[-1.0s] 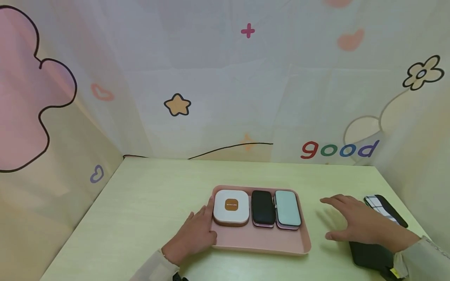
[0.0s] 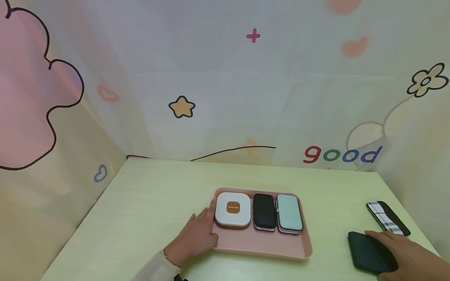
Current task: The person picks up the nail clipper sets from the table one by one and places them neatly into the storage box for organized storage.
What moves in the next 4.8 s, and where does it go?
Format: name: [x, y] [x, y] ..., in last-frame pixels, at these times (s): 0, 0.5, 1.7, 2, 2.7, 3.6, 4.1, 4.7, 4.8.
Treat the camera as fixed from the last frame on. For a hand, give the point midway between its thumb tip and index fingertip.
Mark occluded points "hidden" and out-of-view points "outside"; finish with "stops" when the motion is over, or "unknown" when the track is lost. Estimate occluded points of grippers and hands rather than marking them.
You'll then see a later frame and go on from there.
dark teal rectangular case: [377, 254] [363, 242] [289, 210] [280, 209] [266, 207] [252, 209] [246, 208] [238, 207] [237, 207]
right hand: [360, 246] [349, 239] [283, 209] [275, 206] [262, 206] [249, 205] [242, 205] [234, 203] [233, 203]

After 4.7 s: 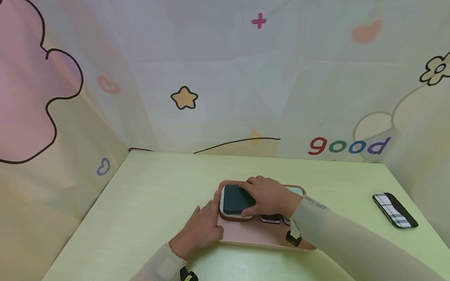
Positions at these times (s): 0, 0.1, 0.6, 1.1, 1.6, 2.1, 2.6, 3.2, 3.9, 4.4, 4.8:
right hand: [239, 195] [238, 195] [234, 195] [234, 195] [234, 195] [234, 195] [241, 192] [279, 181] [318, 188] [343, 193] [360, 192]

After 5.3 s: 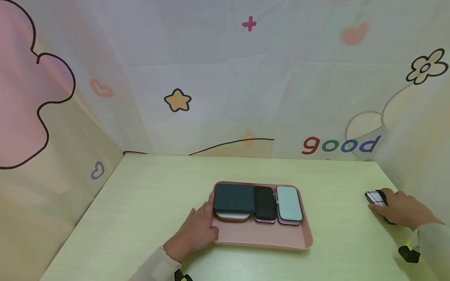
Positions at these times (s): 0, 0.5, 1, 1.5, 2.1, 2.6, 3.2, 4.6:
black and white plaid case: [385, 206] [384, 206] [369, 203] [339, 193] [304, 189] [289, 189] [279, 195] hidden
right hand: [369, 195] [367, 194] [353, 194] [324, 187] [291, 184] [277, 185] [269, 192] unknown

